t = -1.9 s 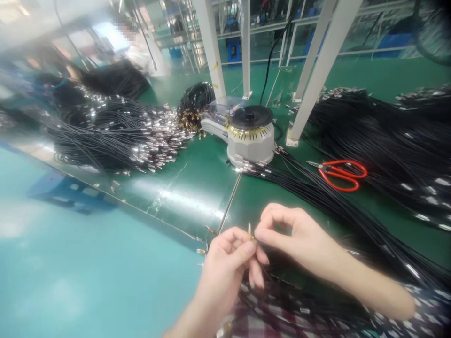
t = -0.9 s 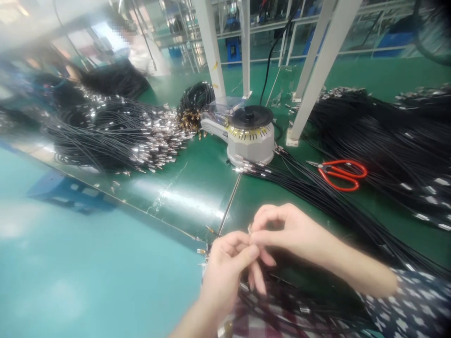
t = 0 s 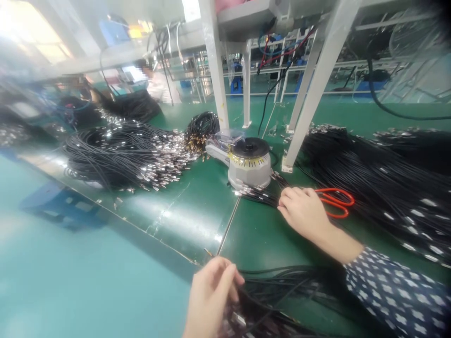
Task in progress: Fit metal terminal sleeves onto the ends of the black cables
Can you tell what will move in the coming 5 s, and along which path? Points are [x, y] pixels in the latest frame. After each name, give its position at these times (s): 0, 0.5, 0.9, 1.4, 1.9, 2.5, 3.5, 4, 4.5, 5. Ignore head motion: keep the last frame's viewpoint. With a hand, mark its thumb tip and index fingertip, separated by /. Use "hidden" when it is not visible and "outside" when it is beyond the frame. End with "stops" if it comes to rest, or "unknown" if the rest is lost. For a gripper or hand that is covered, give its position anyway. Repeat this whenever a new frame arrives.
black cable with metal plug: hidden hidden hidden hidden [241, 260] [258, 281] [258, 283] [258, 284] [247, 280] [248, 273]
small piece of yellow tape: hidden hidden hidden hidden [259, 244] [261, 267] [258, 269] [257, 271] [264, 270] [263, 260]
left hand: [235, 263]/[236, 279] [234, 271]/[237, 271] [240, 269]/[243, 272] [243, 260]/[246, 257] [243, 250]/[242, 259] [263, 273]/[261, 289] [267, 275]/[262, 291] [262, 276]/[261, 290] [261, 270]/[256, 279] [258, 265]/[252, 265]
right hand: [281, 203]/[283, 208] [277, 201]/[280, 204] [274, 203]/[277, 206] [266, 216]/[269, 221] [261, 262]/[260, 268] [262, 269]/[257, 245] [263, 270]/[257, 249] [264, 267]/[256, 250] [264, 254]/[257, 254] [263, 261]/[269, 276]

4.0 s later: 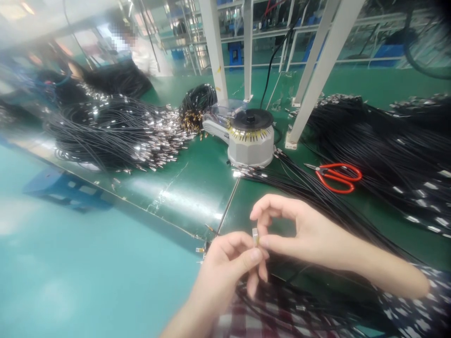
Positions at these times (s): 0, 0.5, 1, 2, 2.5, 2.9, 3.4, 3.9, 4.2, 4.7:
black cable with metal plug: [257, 255] [247, 252] [247, 246] [257, 249] [256, 252] [251, 250] [254, 251] [254, 255] [256, 251] [247, 245]
small piece of yellow tape: [257, 243] [264, 242] [263, 234] [257, 239] [256, 238] [254, 235] [254, 236] [248, 233] [245, 232] [239, 229]
left hand: [262, 248]/[260, 260] [261, 242]/[256, 251] [258, 238]/[252, 238] [264, 245]/[257, 255] [258, 240]/[255, 256] [250, 234]/[254, 251] [255, 238]/[255, 248] [259, 241]/[251, 248] [257, 239]/[255, 251] [248, 228]/[248, 231]
right hand: [264, 240]/[256, 224] [264, 228]/[257, 228] [263, 234]/[269, 247] [263, 237]/[271, 245] [261, 237]/[268, 246] [259, 232]/[264, 247] [256, 232]/[263, 245] [254, 236]/[263, 251] [249, 236]/[257, 240] [269, 194]/[268, 197]

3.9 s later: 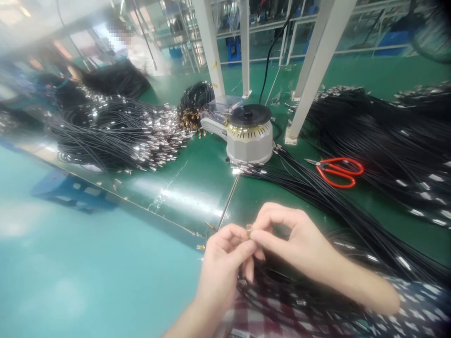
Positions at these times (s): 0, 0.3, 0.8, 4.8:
black cable with metal plug: [252, 252] [254, 247] [246, 242] hidden
small piece of yellow tape: [247, 230] [243, 228] [238, 226] hidden
left hand: [258, 238]/[249, 245] [255, 235]/[253, 247] [247, 225]/[247, 228] [260, 225]/[266, 234]
right hand: [253, 233]/[262, 247] [247, 232]/[255, 236] [268, 190]/[267, 194] [257, 163]/[260, 164]

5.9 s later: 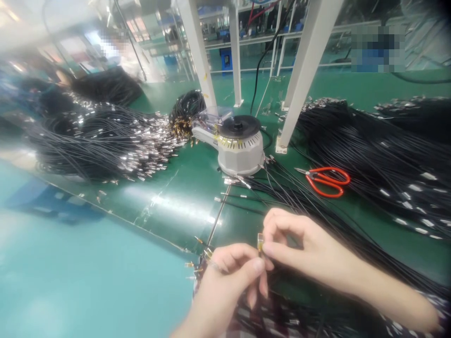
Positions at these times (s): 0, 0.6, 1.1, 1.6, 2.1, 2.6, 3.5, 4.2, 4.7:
black cable with metal plug: [261, 262] [262, 265] [253, 262] [250, 261] [250, 260] [248, 261] [249, 260] [253, 259] [256, 272]
small piece of yellow tape: [261, 249] [262, 250] [256, 248] [254, 247] [253, 247] [250, 247] [248, 246] [251, 242] [253, 246]
left hand: [266, 260]/[270, 272] [265, 260]/[269, 269] [255, 243]/[255, 259] [251, 241]/[250, 258] [250, 240]/[251, 259] [246, 242]/[248, 260] [257, 254]/[248, 260] [255, 245]/[256, 259] [258, 264]/[259, 297]
right hand: [265, 246]/[274, 254] [268, 249]/[278, 258] [266, 243]/[264, 241] [257, 245]/[269, 259] [259, 246]/[269, 265] [257, 244]/[266, 261] [255, 242]/[264, 253] [255, 237]/[265, 254] [250, 262]/[255, 262]

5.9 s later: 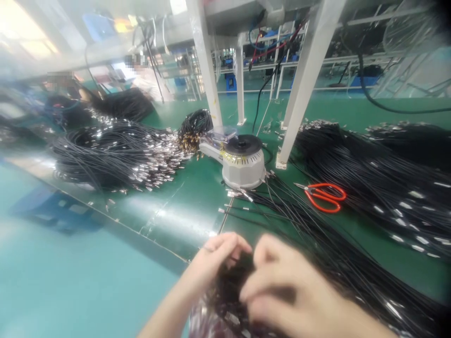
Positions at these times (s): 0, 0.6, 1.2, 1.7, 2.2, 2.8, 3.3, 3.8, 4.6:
black cable with metal plug: hidden [247, 248] [233, 264] [227, 259] [257, 279] [258, 280] [259, 279] [257, 280] [250, 277]
small piece of yellow tape: [258, 237] [271, 264] hidden hidden [257, 268] [258, 267] [259, 266] [256, 265] [251, 262]
left hand: [241, 238]/[250, 255] [256, 248]/[258, 269] [262, 265]/[255, 275] [240, 250]/[239, 257] [270, 278]/[267, 294] [271, 278]/[269, 295] [272, 278]/[269, 295] [259, 264]/[263, 298] [253, 264]/[248, 276]
right hand: [242, 300]/[239, 309] [281, 241]/[265, 242] [270, 241]/[263, 250] [267, 257]/[273, 269] [264, 269]/[270, 277] [264, 269]/[269, 274] [265, 267]/[270, 274] [260, 264]/[267, 276] [255, 258]/[260, 271]

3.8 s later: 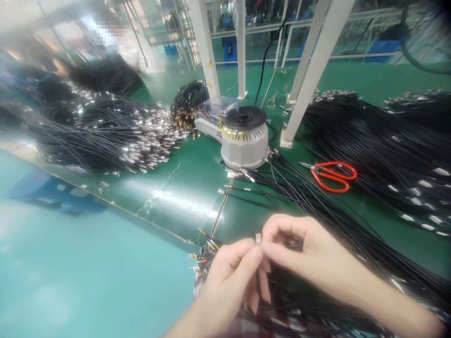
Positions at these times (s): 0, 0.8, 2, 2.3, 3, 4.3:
black cable with metal plug: [259, 262] [251, 260] [253, 259] [244, 250] hidden hidden
black cable with metal plug: hidden [238, 195] [238, 195] [238, 195] [231, 206] [289, 259]
small piece of yellow tape: [257, 247] [252, 244] [250, 247] [237, 236] hidden hidden
left hand: [262, 247]/[265, 278] [255, 247]/[249, 258] [260, 252]/[255, 264] [249, 237]/[247, 239] [219, 231]/[208, 213] [304, 263]/[310, 271]
right hand: [262, 247]/[270, 258] [258, 241]/[262, 253] [246, 245]/[254, 250] [254, 220]/[259, 230] [258, 227]/[255, 231] unknown

